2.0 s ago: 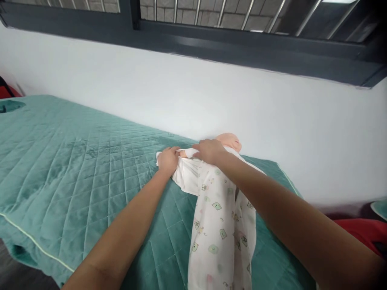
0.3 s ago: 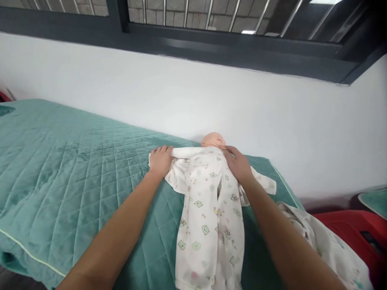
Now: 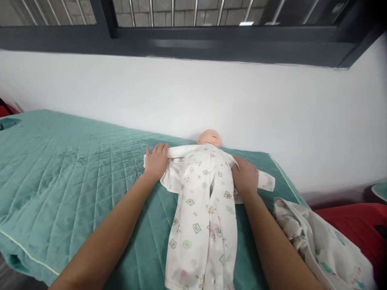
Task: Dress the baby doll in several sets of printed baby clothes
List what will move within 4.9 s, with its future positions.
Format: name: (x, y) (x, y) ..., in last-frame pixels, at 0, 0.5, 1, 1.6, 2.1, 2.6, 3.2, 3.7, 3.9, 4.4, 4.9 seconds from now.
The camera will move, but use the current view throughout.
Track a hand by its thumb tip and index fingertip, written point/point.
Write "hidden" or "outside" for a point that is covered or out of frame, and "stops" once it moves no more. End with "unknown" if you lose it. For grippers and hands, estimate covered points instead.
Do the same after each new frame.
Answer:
baby doll: (206, 153) (205, 152) (201, 150) (200, 151) (193, 145) (190, 146) (197, 151) stops
white baby pants with green print: (203, 217) (203, 217) (203, 217) (203, 217) (203, 217) (203, 217) (196, 217) (196, 210) (195, 210) (191, 213) (191, 215)
white baby top with pale print: (172, 176) (240, 184) (238, 184) (240, 188) (240, 182) (244, 185) stops
left hand: (167, 156)/(170, 145) (234, 166)/(229, 164) (230, 163)/(231, 157) (233, 167)/(236, 162) (228, 156)/(231, 152) (226, 158)/(230, 153) (203, 155)/(207, 150) (182, 158)/(183, 153) (182, 156)/(183, 151) (189, 158)/(187, 148) (192, 164)/(188, 151)
right hand: (240, 164)/(237, 157) (244, 164)/(244, 162) (250, 165)/(247, 163) (248, 165)/(245, 165) (253, 167)/(251, 162) (257, 165)/(260, 158) (222, 158)/(219, 154) (212, 158)/(215, 157) (212, 159)/(214, 155) (200, 163)/(208, 150) (198, 168)/(207, 150)

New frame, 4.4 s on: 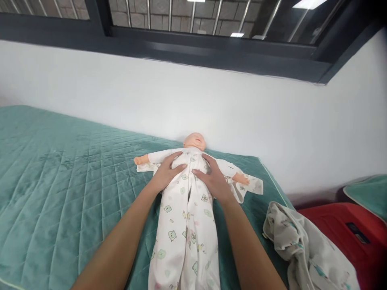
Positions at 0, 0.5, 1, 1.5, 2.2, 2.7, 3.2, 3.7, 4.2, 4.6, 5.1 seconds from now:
white baby pants with green print: (186, 219) (192, 220) (192, 227) (190, 232) (187, 242) (185, 254) (183, 266) (191, 278) (192, 284) (188, 273) (189, 255)
left hand: (185, 163)/(183, 153) (189, 169)/(184, 155) (185, 167)/(185, 163) (187, 168)/(187, 167) (178, 163)/(175, 175) (168, 187)/(166, 193) (173, 190)/(167, 192) (167, 203)/(165, 211) (175, 221)/(167, 212) (177, 208)/(172, 201) (175, 218)/(171, 220)
right hand: (196, 169)/(203, 155) (194, 174)/(203, 156) (193, 173)/(199, 161) (192, 173)/(198, 172) (200, 168)/(202, 180) (200, 171)/(208, 187) (200, 198)/(206, 215) (204, 199)/(208, 215) (210, 210)/(218, 232) (201, 227)/(203, 224) (197, 213)/(201, 210)

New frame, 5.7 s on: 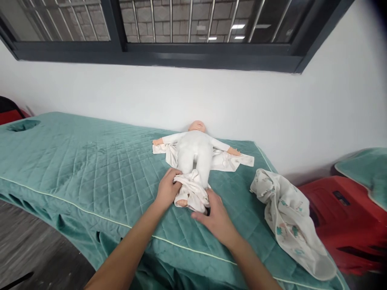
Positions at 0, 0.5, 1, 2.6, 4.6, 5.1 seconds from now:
baby doll: (195, 148) (195, 148) (195, 148) (195, 148) (175, 140) (125, 133)
white baby pants with green print: (192, 192) (190, 191) (189, 224) (186, 222) (164, 191) (164, 191)
left hand: (179, 181)/(183, 177) (187, 213)/(181, 194) (166, 251)/(167, 231) (144, 176)/(138, 182) (169, 137)/(176, 143) (117, 136)/(124, 144)
right hand: (192, 208)/(197, 194) (193, 206)/(198, 198) (199, 264)/(198, 242) (208, 188)/(222, 196) unknown

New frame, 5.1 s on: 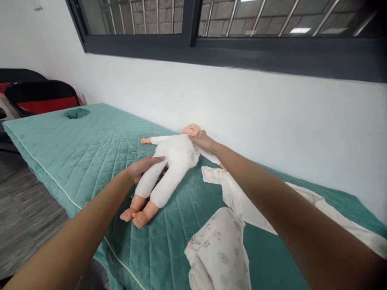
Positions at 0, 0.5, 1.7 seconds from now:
white baby pants with green print: (219, 251) (219, 251) outside
white baby top with pale print: (251, 203) (251, 203) outside
left hand: (170, 158)/(173, 166) (195, 208)/(189, 199) unknown

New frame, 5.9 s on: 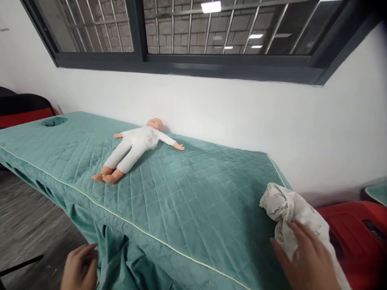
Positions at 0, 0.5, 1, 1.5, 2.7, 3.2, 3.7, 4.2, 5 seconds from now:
white baby top with teal print: (302, 222) (258, 200) (212, 198) (223, 198) (208, 200) (209, 200) (191, 177) (193, 179) (192, 202)
white baby pants with teal print: (275, 201) (243, 190) (188, 188) (193, 194) hidden (301, 237) stops
left hand: (104, 246)/(104, 242) (196, 198)/(198, 187) (185, 180)/(183, 179) (192, 184)/(189, 176) (179, 181)/(181, 180) (189, 174)/(191, 173) (170, 125)/(180, 122) (147, 145)/(152, 142) (182, 174)/(179, 165)
right hand: (270, 241)/(279, 220) (250, 198)/(252, 189) (216, 167)/(214, 168) (188, 198)/(192, 186) unknown

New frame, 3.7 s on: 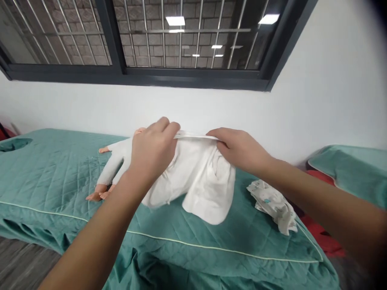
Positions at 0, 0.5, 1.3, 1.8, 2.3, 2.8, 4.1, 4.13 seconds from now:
white baby top with teal print: (195, 176) (194, 177) (192, 199) (196, 179) (196, 176) stops
left hand: (171, 137)/(178, 133) (148, 155)/(152, 152) (179, 177)/(175, 169) (186, 163)/(180, 156) (186, 159)/(181, 153) (187, 160)/(182, 153) (191, 174)/(185, 167) (191, 176)/(186, 168)
right hand: (220, 143)/(206, 137) (253, 164)/(242, 156) (196, 180)/(205, 172) (202, 165)/(208, 157) (201, 162)/(207, 155) (200, 163)/(208, 155) (195, 179)/(200, 171) (195, 181)/(199, 172)

